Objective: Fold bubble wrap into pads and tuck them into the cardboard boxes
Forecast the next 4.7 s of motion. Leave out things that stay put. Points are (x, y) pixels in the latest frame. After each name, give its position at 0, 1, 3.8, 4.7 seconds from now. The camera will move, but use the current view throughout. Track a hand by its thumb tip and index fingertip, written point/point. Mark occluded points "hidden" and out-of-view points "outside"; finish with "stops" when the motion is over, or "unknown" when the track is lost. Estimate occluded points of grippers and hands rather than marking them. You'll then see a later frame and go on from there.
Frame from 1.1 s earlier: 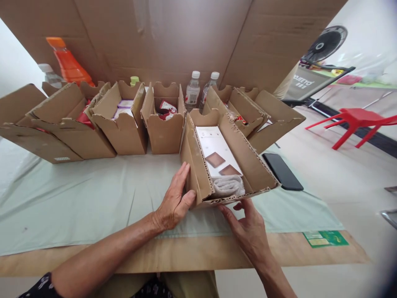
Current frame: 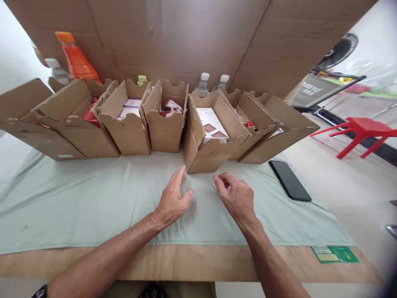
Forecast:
cardboard box with red and white pouches: (166, 118) (156, 115) (175, 159) (175, 159)
left hand: (189, 190)/(184, 165) (188, 197)/(191, 184) (127, 239)/(143, 229) (121, 250)/(128, 230)
right hand: (212, 175)/(212, 179) (175, 128)/(172, 128) (196, 231)/(197, 214) (171, 230)/(163, 227)

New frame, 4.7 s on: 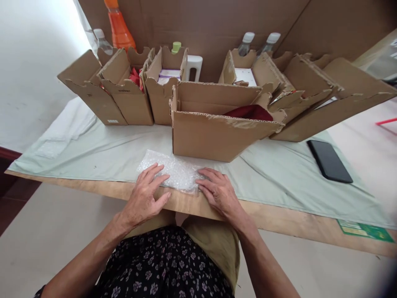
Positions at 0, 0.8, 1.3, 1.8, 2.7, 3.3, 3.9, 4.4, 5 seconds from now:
bubble wrap sheet: (172, 172) (198, 208) (192, 196) (207, 194) (205, 193) (195, 195) (202, 190) (201, 194) (218, 197)
left hand: (165, 189)/(170, 176) (151, 176)/(153, 178) (170, 169)/(170, 157) (178, 194)/(189, 182) (182, 190)/(188, 180) (159, 228)/(175, 201) (171, 185)/(172, 184) (168, 181)/(168, 185) (192, 163)/(195, 161)
right hand: (202, 185)/(195, 183) (239, 175)/(233, 172) (220, 200)/(213, 190) (293, 135)/(287, 123) unknown

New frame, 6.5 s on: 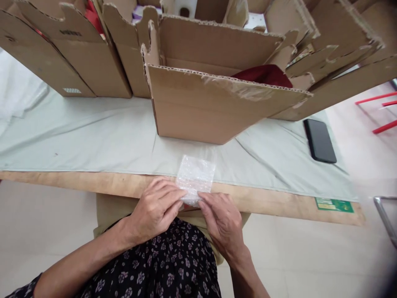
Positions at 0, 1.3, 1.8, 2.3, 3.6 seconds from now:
cardboard box with red and white pouches: (214, 87) (214, 87) (214, 87) (214, 87) (199, 142)
bubble wrap sheet: (195, 180) outside hidden hidden hidden
left hand: (179, 197)/(187, 194) (169, 189)/(176, 176) (170, 187)/(181, 185) (171, 187)/(181, 187) (150, 186)/(144, 169)
right hand: (203, 199)/(197, 191) (299, 150)/(310, 123) unknown

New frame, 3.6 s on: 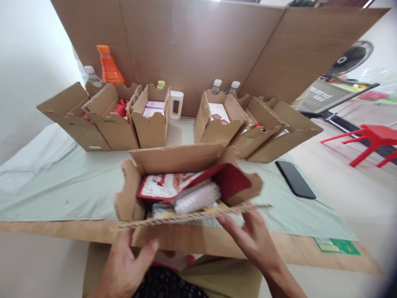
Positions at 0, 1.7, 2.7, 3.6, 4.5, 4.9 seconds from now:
cardboard box with red and white pouches: (189, 189) (187, 147) (185, 111) stops
cardboard box with purple and white packs: (152, 118) (152, 118) (152, 118) (152, 118) (162, 158) (194, 189)
bubble wrap sheet: (197, 198) (195, 143) (194, 114) (194, 114) hidden hidden
left hand: (151, 231)/(145, 213) (192, 228)/(195, 194) (177, 164)/(169, 144) (176, 162)/(175, 150) (115, 196)/(112, 184) (142, 212)/(140, 185)
right hand: (217, 206)/(217, 202) (207, 158)/(197, 152) (187, 163)/(195, 147) (190, 164)/(190, 156) (203, 168)/(200, 167) (225, 220)/(225, 202)

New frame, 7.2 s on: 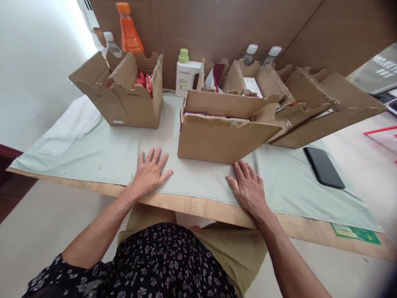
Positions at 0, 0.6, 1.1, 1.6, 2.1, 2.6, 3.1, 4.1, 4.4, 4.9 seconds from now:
bubble wrap sheet: hidden hidden (68, 118) (93, 191) (202, 231) (205, 186) (205, 183) (239, 222) (210, 206) (210, 214)
left hand: (169, 170)/(166, 154) (104, 159)/(108, 154) (69, 116)/(70, 120) (94, 172)/(86, 183) (190, 211)/(173, 207) (175, 182)/(181, 176) (177, 184)/(185, 172) (172, 201)/(177, 208) (166, 217)/(185, 215) (178, 190)/(181, 187)
right hand: (228, 174)/(232, 163) (228, 181)/(232, 166) (229, 182)/(232, 166) (234, 182)/(234, 172) (239, 231)/(217, 204) (243, 186)/(240, 178) (233, 181)/(232, 185) (309, 241)/(295, 233) (249, 228)/(239, 224) (249, 232)/(235, 227)

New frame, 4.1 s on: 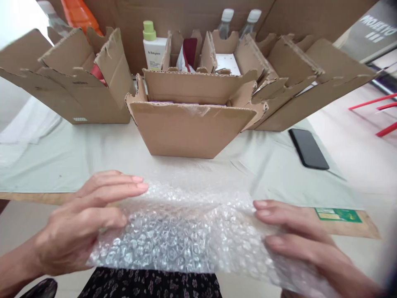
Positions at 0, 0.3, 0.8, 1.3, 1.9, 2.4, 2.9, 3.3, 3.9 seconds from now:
bubble wrap sheet: (198, 232) (185, 204) (185, 213) (193, 206) (186, 194) (189, 182) (187, 179) (183, 175) (185, 175)
left hand: (123, 212)/(125, 222) (135, 223)/(155, 219) (149, 191)/(155, 186) (154, 170)/(153, 176) (146, 236)/(160, 189) (156, 178)/(155, 163) (153, 178)/(150, 181) (170, 199)/(175, 174) (152, 170)/(154, 161)
right hand: (281, 249)/(265, 240) (227, 224)/(216, 222) (228, 228)/(212, 225) (247, 234)/(228, 227) (229, 219)/(216, 212) (221, 184)/(226, 174) (218, 175)/(219, 171) (195, 179)/(192, 162) (224, 178)/(223, 171)

